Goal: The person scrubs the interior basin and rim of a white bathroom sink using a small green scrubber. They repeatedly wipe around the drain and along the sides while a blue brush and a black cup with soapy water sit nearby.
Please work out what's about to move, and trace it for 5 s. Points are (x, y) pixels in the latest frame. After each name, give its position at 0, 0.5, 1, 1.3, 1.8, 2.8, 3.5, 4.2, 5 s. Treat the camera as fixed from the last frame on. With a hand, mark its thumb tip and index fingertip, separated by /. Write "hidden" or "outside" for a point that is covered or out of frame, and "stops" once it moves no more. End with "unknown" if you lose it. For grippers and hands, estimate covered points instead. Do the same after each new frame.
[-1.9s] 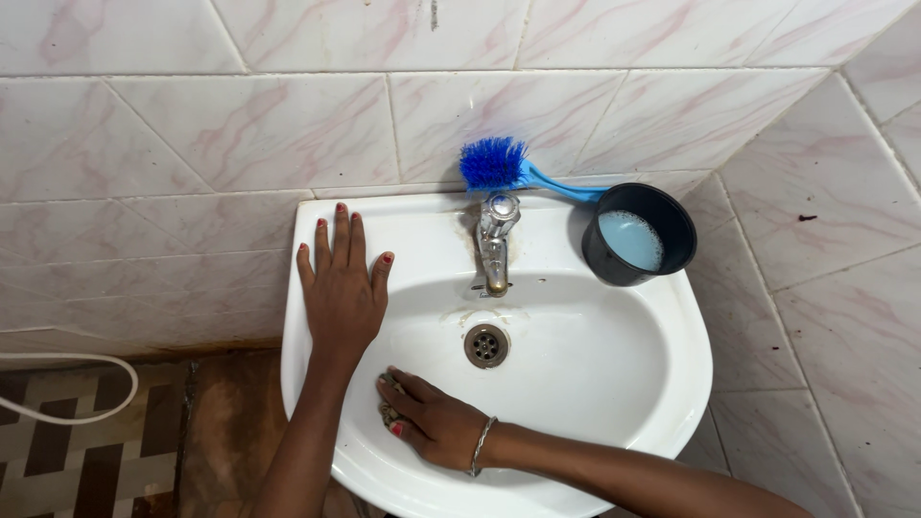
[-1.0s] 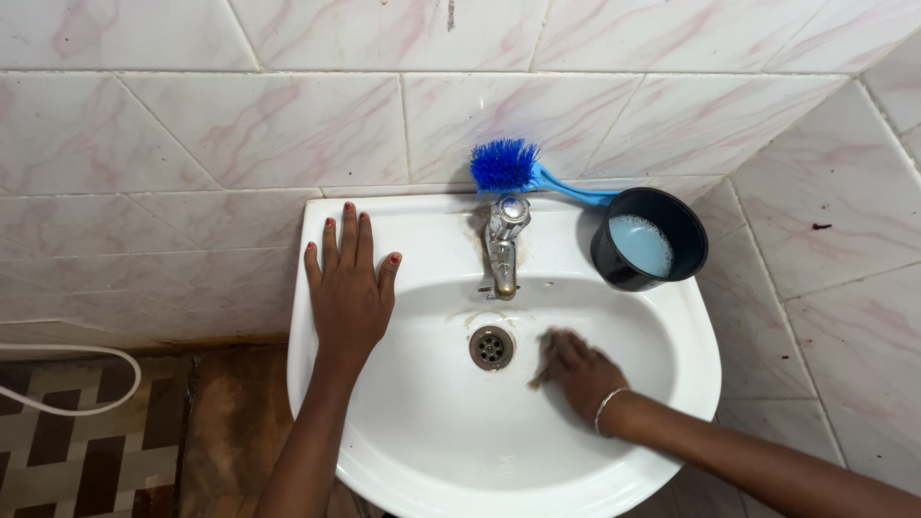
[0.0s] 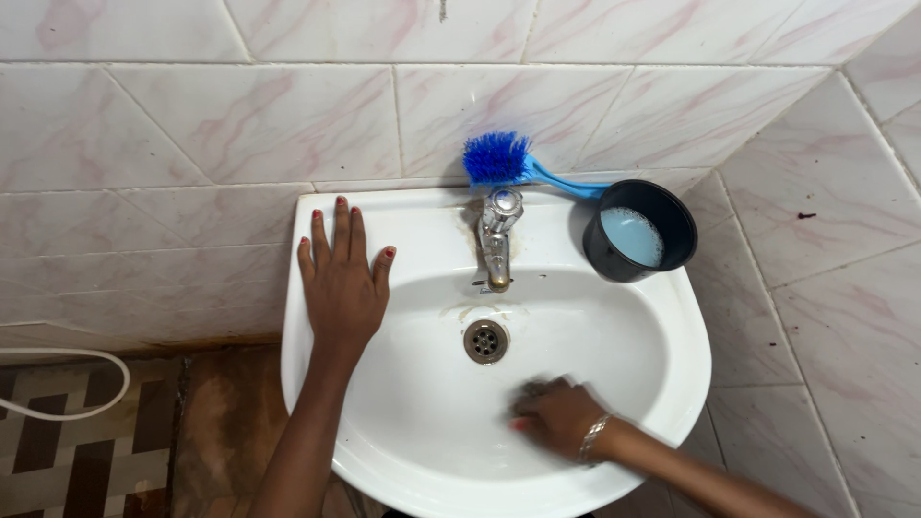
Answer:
small green scrubber: (530, 394) (598, 348) (402, 414) (581, 377) (419, 415) (467, 431) (413, 401) (529, 361) (542, 348)
left hand: (391, 247)/(353, 212) (392, 246)/(354, 211) (390, 247)/(352, 211) (387, 246)/(351, 211) (383, 249)/(348, 213) (389, 256)/(356, 214) (414, 282)/(352, 213) stops
right hand: (521, 429)/(515, 416) (593, 388)/(590, 374) (409, 448)/(394, 417) (581, 411)/(573, 400) (421, 443)/(408, 413) (480, 460)/(463, 446) (413, 444)/(404, 405) (524, 412)/(521, 367) (543, 403)/(526, 356)

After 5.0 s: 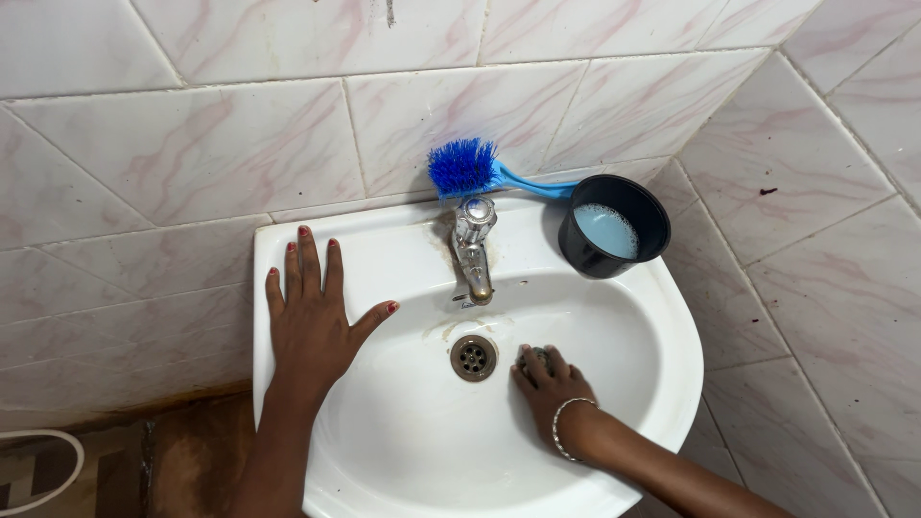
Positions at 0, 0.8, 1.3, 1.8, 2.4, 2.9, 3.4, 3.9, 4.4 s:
small green scrubber: (532, 357) (543, 345) (380, 412) (441, 345) (486, 402) (444, 369) (523, 346) (422, 404) (444, 404)
left hand: (393, 304)/(327, 242) (393, 305)/(326, 243) (385, 294)/(329, 245) (379, 289)/(333, 247) (370, 285)/(332, 246) stops
right hand: (540, 412)/(517, 366) (557, 385)/(528, 353) (396, 447)/(364, 401) (464, 376)/(431, 350) (499, 439)/(483, 411) (445, 405)/(428, 370) (548, 374)/(514, 351) (435, 435)/(410, 399) (468, 437)/(438, 405)

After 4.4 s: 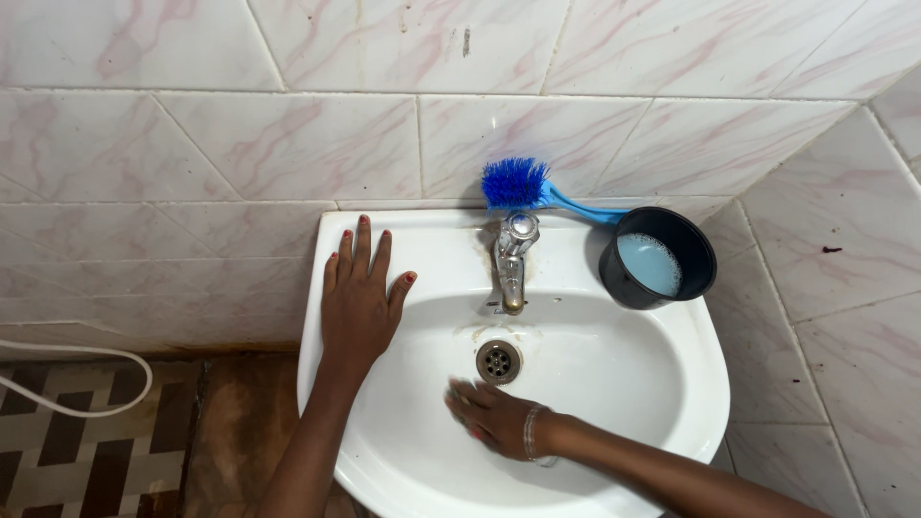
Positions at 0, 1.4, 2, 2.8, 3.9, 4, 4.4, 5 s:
small green scrubber: (460, 399) (464, 388) (482, 433) (487, 432) (492, 358) (483, 380) (542, 347) (499, 365)
right hand: (479, 433)/(455, 398) (474, 412)/(445, 379) (503, 454)/(465, 425) (509, 452)/(469, 424) (503, 399)/(479, 361) (506, 410)/(483, 384) (558, 376)/(539, 341) (518, 372)/(486, 354)

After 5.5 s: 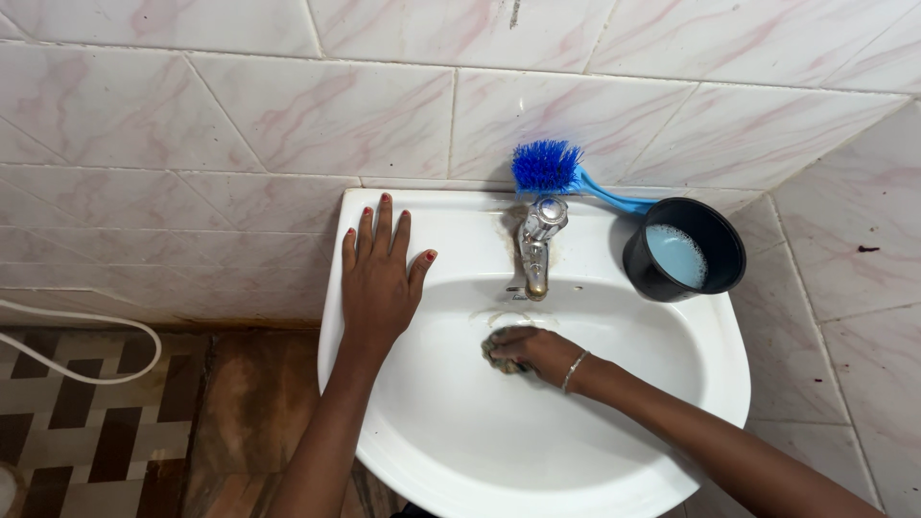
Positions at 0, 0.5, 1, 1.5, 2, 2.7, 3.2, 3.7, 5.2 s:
small green scrubber: (504, 351) (516, 335) (516, 354) (507, 319) (568, 337) (487, 330) (476, 379) (540, 338) (456, 337)
right hand: (518, 363)/(489, 353) (525, 360)/(505, 335) (535, 382)/(516, 362) (531, 349)/(506, 325) (584, 371)/(562, 338) (507, 359)/(474, 332) (477, 411)/(461, 390) (560, 362)/(532, 337) (463, 368)/(446, 332)

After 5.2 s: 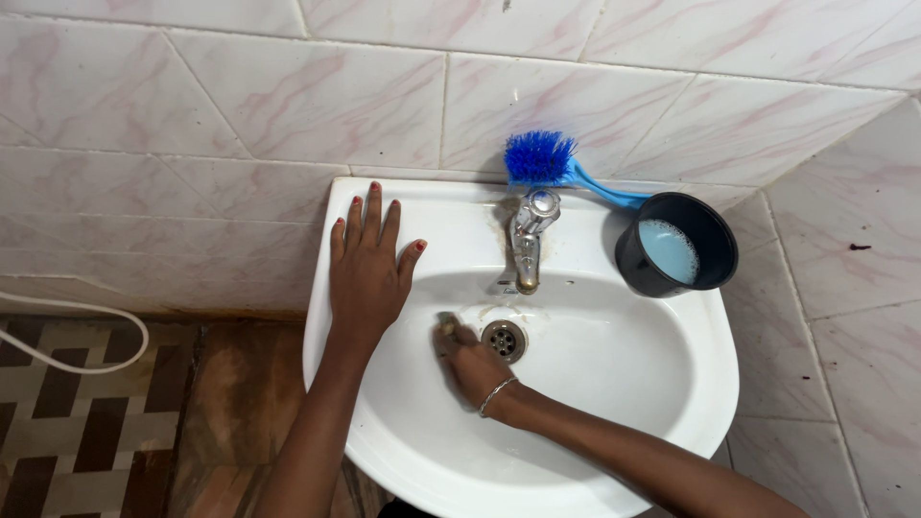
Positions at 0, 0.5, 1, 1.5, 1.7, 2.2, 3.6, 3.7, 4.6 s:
small green scrubber: (446, 332) (500, 336) (499, 327) (453, 373) (442, 393) (503, 333) (565, 325) (545, 316) (482, 322)
right hand: (452, 364)/(436, 328) (526, 379)/(497, 346) (519, 355)/(487, 332) (456, 401)/(442, 387) (462, 424)/(433, 401) (472, 370)/(488, 327) (583, 365)/(559, 328) (552, 362)/(533, 318) (499, 365)/(477, 322)

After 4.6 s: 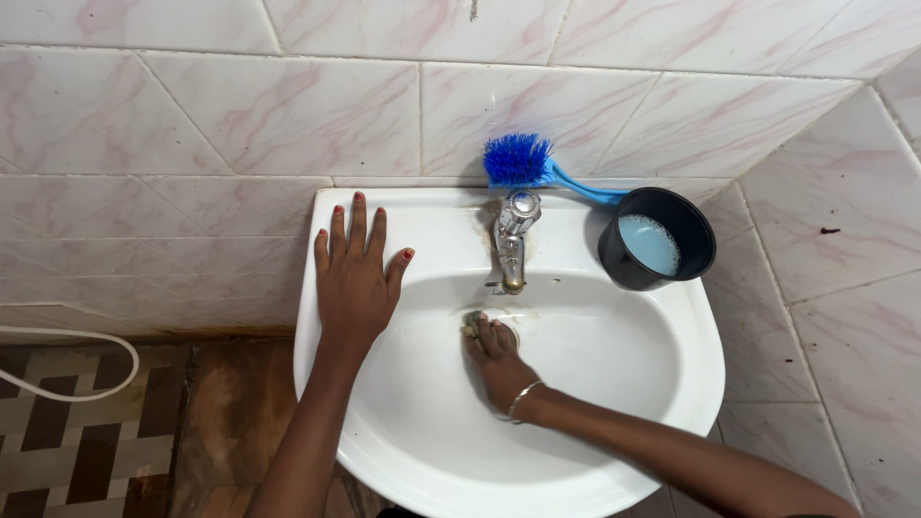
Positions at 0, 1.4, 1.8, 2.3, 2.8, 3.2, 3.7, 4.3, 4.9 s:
small green scrubber: (471, 327) (513, 377) (539, 406) (460, 429) (613, 336) (556, 425) (602, 447) (682, 312) (512, 421)
right hand: (490, 368)/(466, 327) (522, 415)/(499, 381) (552, 429)/(547, 426) (469, 453)/(456, 437) (612, 371)/(609, 347) (544, 443)/(541, 441) (576, 444)/(578, 446) (666, 315)/(661, 305) (510, 443)/(508, 439)

